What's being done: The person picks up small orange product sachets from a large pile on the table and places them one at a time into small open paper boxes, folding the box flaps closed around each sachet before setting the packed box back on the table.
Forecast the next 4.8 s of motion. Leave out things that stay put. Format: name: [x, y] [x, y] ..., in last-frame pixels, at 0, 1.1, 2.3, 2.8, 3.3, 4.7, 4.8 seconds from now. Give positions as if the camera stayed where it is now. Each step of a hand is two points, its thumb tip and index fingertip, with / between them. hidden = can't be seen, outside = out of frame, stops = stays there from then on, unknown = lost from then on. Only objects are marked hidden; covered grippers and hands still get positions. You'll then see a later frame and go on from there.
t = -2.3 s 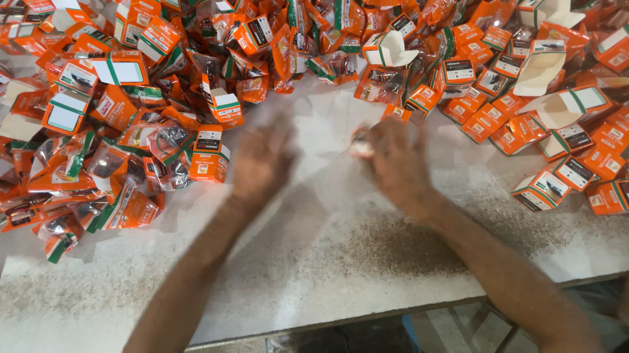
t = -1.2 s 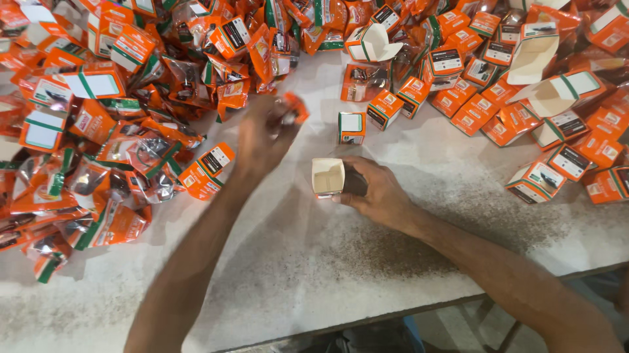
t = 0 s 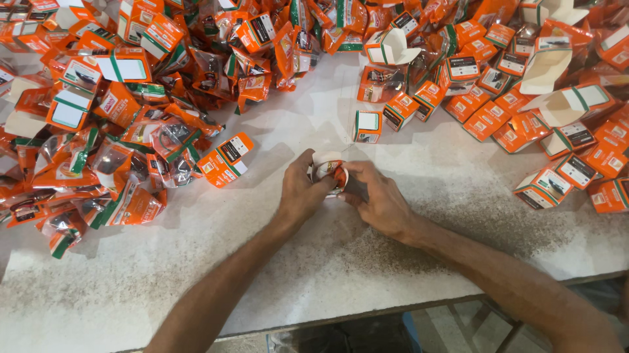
small orange paper box: [368, 126] [368, 126] [396, 99] [415, 97] stops
small orange paper box: [329, 176] [335, 182] hidden [445, 90] stops
small orange paper box: [225, 162] [225, 162] [238, 156] [334, 164] [331, 179] stops
orange and clear sachet: [254, 86] [254, 86] [254, 86] [252, 79] [287, 164] [323, 184] [325, 184]
left hand: [332, 178]/[325, 164] [329, 194]/[332, 179] [248, 174]/[230, 144] [268, 114]/[272, 84] [289, 176]/[284, 159] [303, 177]/[308, 179] [306, 178]/[308, 173]
right hand: [341, 198]/[344, 164] [344, 199]/[355, 172] [388, 117]/[412, 81] [338, 182]/[346, 145] [336, 202]/[335, 170] [333, 205]/[324, 182] [329, 209]/[323, 187]

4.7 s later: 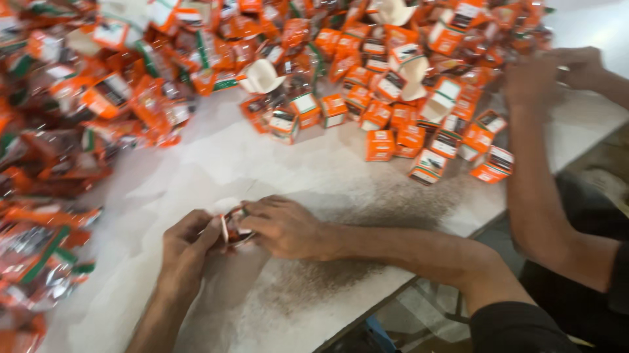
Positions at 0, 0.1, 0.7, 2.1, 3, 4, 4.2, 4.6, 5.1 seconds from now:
small orange paper box: [260, 78] [260, 78] [260, 78] [317, 100] [258, 202] [245, 208] stops
orange and clear sachet: [259, 112] [259, 112] [259, 112] [284, 94] [247, 209] [244, 206] hidden hidden hidden
left hand: [216, 225]/[223, 225] [220, 225]/[221, 218] [244, 241]/[239, 231] [286, 104]/[276, 76] [242, 230]/[241, 212] [228, 204]/[236, 202] [242, 199]/[239, 200] [250, 219]/[246, 207] [245, 232]/[247, 209]
right hand: [257, 241]/[238, 222] [254, 247]/[238, 229] [253, 240]/[252, 212] [307, 115]/[322, 89] [265, 218]/[250, 189] [258, 225]/[244, 201] [256, 226]/[251, 204] [259, 222]/[259, 192] [256, 227]/[233, 191]

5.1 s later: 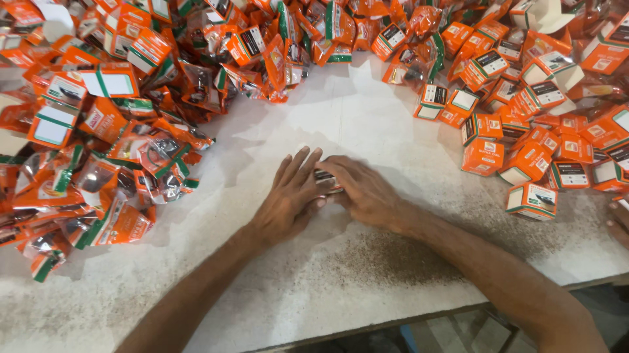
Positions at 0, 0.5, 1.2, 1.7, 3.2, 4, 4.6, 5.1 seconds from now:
small orange paper box: [328, 182] [412, 89] stops
small orange paper box: [246, 44] [244, 29] [324, 171] [326, 181] [340, 186] [326, 182] [332, 182] [331, 182]
orange and clear sachet: hidden hidden [248, 105] [277, 134] [337, 185] [324, 180] hidden hidden
left hand: [320, 202]/[329, 181] [270, 67]/[275, 37] [257, 136]/[258, 108] [285, 136]/[268, 112] [334, 176]/[333, 169] [318, 180]/[317, 180] [329, 195]/[328, 179] [326, 202]/[329, 187]
right hand: [329, 201]/[321, 161] [347, 162]/[365, 117] [327, 195]/[329, 159] [329, 204]/[327, 168] [333, 207]/[334, 168] [335, 198]/[330, 170] [337, 199]/[350, 175] [334, 200]/[347, 174]

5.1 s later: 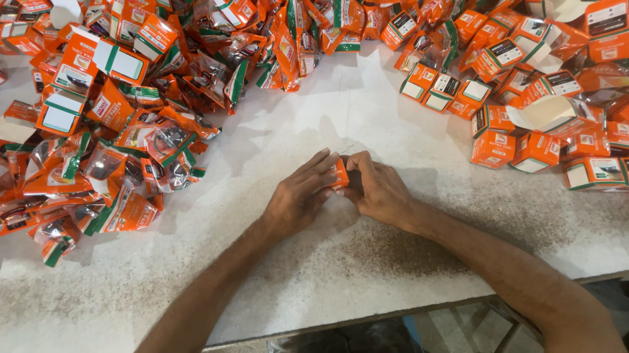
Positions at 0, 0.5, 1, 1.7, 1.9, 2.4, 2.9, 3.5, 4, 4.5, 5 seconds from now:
small orange paper box: [337, 174] [345, 157] [425, 76] stops
small orange paper box: [234, 13] [234, 13] [177, 12] [332, 168] [331, 171] [334, 170] [337, 165] [328, 164] [331, 173] [337, 173] [336, 172]
orange and clear sachet: hidden hidden hidden hidden [279, 89] [288, 132] [343, 168] [328, 164] [329, 171] hidden hidden
left hand: [332, 193]/[335, 179] [324, 187]/[326, 171] [197, 48]/[190, 22] [293, 93]/[282, 63] [289, 114]/[287, 84] [286, 143]/[287, 124] [337, 181]/[339, 158] [328, 158]/[321, 149] [319, 164]/[315, 167] [335, 185]/[336, 169] [320, 193]/[337, 179]
right hand: [340, 192]/[353, 166] [350, 164]/[352, 136] [343, 174]/[349, 134] [329, 191]/[333, 147] [325, 195]/[327, 151] [331, 198]/[338, 158] [335, 198]/[338, 163] [336, 192]/[342, 150] [343, 191]/[333, 165] [341, 190]/[350, 161] [340, 192]/[338, 147]

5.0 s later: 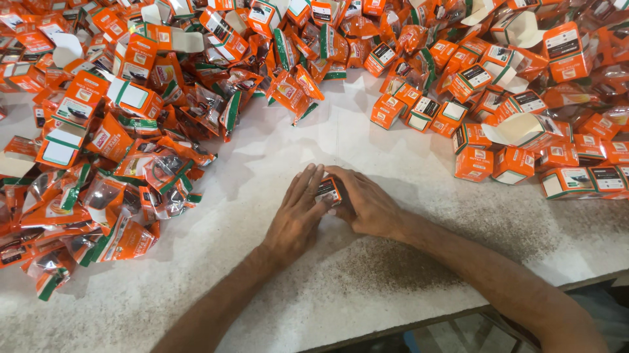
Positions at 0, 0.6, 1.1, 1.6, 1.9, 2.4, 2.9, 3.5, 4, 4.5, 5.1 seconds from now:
small orange paper box: [328, 192] [367, 152] [401, 117] stops
small orange paper box: hidden hidden [352, 100] [341, 164] [332, 183] [330, 185] [319, 186] [321, 191] [323, 197] [366, 118] [376, 89]
orange and clear sachet: [292, 95] [292, 95] [292, 95] [295, 133] [304, 183] [322, 181] [315, 184] hidden hidden hidden hidden
small orange paper box: hidden hidden hidden hidden hidden hidden hidden hidden hidden [126, 106] [330, 166]
left hand: [314, 213]/[329, 199] [285, 90]/[263, 59] [339, 118]/[331, 89] [294, 144]/[298, 124] [303, 192]/[300, 173] [325, 187]/[323, 176] [316, 180]/[310, 178] [314, 195]/[320, 177] [318, 205]/[317, 196] [190, 124]/[147, 106] [252, 135]/[249, 108]
right hand: [333, 212]/[329, 169] [363, 151]/[371, 113] [356, 157]/[362, 129] [346, 184]/[349, 149] [335, 200]/[333, 170] [329, 205]/[327, 171] [332, 201]/[325, 174] [335, 202]/[331, 179] [329, 206]/[327, 186] [345, 167]/[349, 135] [332, 190]/[339, 146]

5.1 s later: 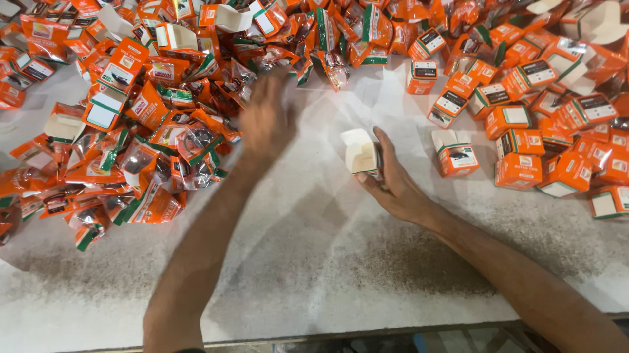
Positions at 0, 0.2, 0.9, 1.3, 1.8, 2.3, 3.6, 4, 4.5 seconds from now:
small orange paper box: [362, 154] [357, 160] [356, 176] [344, 169] [347, 171] [352, 179] [487, 151] stops
orange and clear sachet: [270, 86] [290, 111] [353, 174] [344, 169] [345, 170] hidden hidden hidden hidden
small orange paper box: [456, 156] [456, 156] [456, 156] [456, 156] [456, 156] [456, 156] [377, 167] [360, 167] [353, 164]
orange and clear sachet: [333, 70] [333, 70] [333, 70] [333, 70] [333, 70] [333, 70] [334, 66] [304, 132] [355, 169]
left hand: [285, 115]/[286, 86] [279, 120]/[290, 97] [347, 189]/[357, 165] [349, 168]/[342, 161] [331, 169]/[338, 165] [350, 189]/[353, 169] [345, 88]/[348, 53] [309, 152]/[305, 132] [355, 176]/[354, 159]
right hand: [361, 179]/[374, 134] [358, 183]/[365, 143] [354, 199]/[356, 168] [351, 196]/[356, 159] [355, 191]/[350, 166] [357, 191]/[366, 166] [360, 193]/[387, 140] [355, 195]/[369, 148] [352, 193]/[361, 157]

